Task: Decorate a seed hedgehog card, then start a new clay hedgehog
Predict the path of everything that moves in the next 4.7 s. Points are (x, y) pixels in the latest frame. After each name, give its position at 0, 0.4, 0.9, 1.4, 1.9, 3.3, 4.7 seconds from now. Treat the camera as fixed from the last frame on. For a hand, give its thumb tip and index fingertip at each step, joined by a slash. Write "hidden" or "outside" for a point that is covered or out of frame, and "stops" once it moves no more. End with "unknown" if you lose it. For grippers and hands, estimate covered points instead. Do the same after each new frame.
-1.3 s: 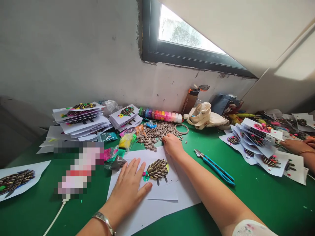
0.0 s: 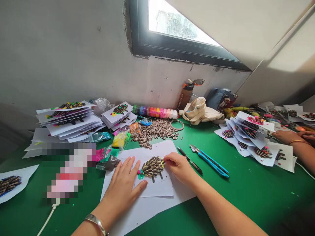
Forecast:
sunflower seed: hidden hidden hidden hidden (163, 138) (164, 162) (165, 165)
right hand: (169, 162)/(163, 163) (165, 162)/(161, 165) (168, 162)/(165, 166) (166, 163)/(165, 169) (167, 141)/(164, 143) (169, 165)/(164, 164) (169, 165)/(166, 167)

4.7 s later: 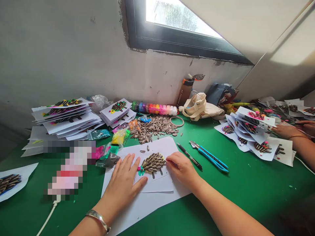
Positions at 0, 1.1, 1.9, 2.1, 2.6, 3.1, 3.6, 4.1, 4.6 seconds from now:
right hand: (168, 161)/(165, 163) (169, 160)/(166, 163) (169, 163)/(166, 165) (170, 164)/(167, 165) (170, 163)/(167, 166) (170, 160)/(167, 165) (161, 168)/(156, 167) (160, 170)/(154, 171) (160, 168)/(155, 172)

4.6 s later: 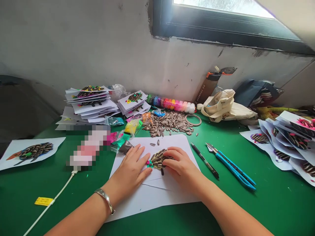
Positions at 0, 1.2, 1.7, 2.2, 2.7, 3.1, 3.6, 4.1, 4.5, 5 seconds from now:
pink clay bag: (112, 138) (112, 138) (118, 134) (123, 131) (143, 145) (143, 151) (139, 150) (141, 150) stops
left hand: (149, 169)/(150, 156) (126, 152)/(129, 145) (127, 139)/(131, 133) (121, 134)/(124, 132) (144, 136)/(143, 135) (143, 142)/(143, 140) (140, 141)/(141, 139) (142, 142)/(144, 141) stops
right hand: (168, 164)/(162, 167) (176, 156)/(172, 157) (175, 157)/(172, 158) (176, 157)/(172, 158) (178, 152)/(173, 150) (163, 160)/(158, 164) (150, 162)/(150, 168) (149, 160)/(149, 165) (148, 160)/(145, 164) (154, 161)/(146, 166)

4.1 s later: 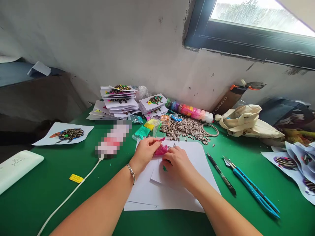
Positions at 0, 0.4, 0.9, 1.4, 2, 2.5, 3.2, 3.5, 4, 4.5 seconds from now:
pink clay bag: (161, 149) (161, 149) (161, 150) (161, 149) (162, 150) (161, 151) (162, 150) (162, 150) (169, 151) (173, 161)
left hand: (163, 141)/(164, 141) (163, 141)/(164, 140) (163, 141)/(165, 141) (164, 141)/(165, 142) (164, 142)/(165, 142) (164, 141)/(165, 141) (165, 142)/(165, 140) (166, 141)/(164, 139) (171, 142)/(169, 141) (177, 151)/(176, 153)
right hand: (165, 160)/(165, 165) (165, 160)/(162, 163) (172, 162)/(164, 165) (171, 165)/(164, 167) (167, 163)/(167, 169) (169, 163)/(168, 169) (200, 161)/(191, 151) (200, 161)/(191, 146) (192, 149)/(186, 141) (182, 150)/(178, 148)

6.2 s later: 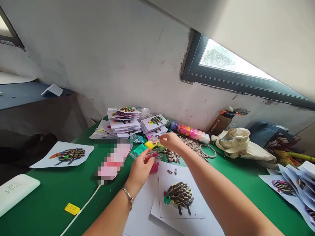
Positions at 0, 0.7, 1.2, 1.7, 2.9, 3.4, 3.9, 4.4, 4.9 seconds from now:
yellow clay bag: (151, 144) (159, 138) (172, 170) (175, 175) (177, 182) (178, 182) (179, 180) (178, 183) (176, 180)
left hand: (155, 157)/(151, 149) (152, 153)/(147, 143) (175, 170)/(174, 168) (181, 177)/(179, 175) (182, 179)/(180, 179) (185, 180)/(182, 181) (186, 181)/(185, 181) (187, 182)/(185, 185) (185, 182)/(183, 181)
right hand: (163, 141)/(159, 141) (165, 134)/(164, 135) (194, 177)/(191, 169) (190, 186)/(189, 179) (191, 196)/(184, 184) (186, 197)/(184, 189) (197, 192)/(190, 183) (187, 195)/(185, 195) (189, 196)/(188, 195)

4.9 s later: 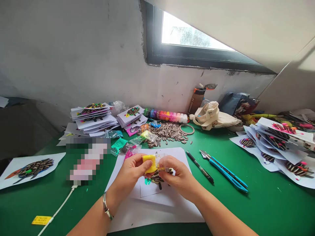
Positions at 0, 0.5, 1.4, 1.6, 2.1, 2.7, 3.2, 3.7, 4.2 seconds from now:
yellow clay bag: (151, 163) (153, 164) (137, 151) (136, 151) (132, 148) (133, 150) (135, 149) (135, 153) (134, 159)
left hand: (154, 162)/(155, 163) (156, 162)/(156, 163) (139, 149)/(139, 149) (139, 149)/(138, 150) (132, 148)/(130, 147) (133, 148)/(132, 147) (133, 146)/(133, 146) (146, 155)/(146, 151) (162, 168)/(164, 169)
right hand: (161, 174)/(159, 173) (163, 177)/(165, 172) (177, 154)/(174, 152) (176, 156)/(178, 155) (177, 153)/(174, 149) (176, 151)/(172, 151) (173, 153)/(170, 156) (168, 160)/(165, 161) (162, 170)/(155, 169)

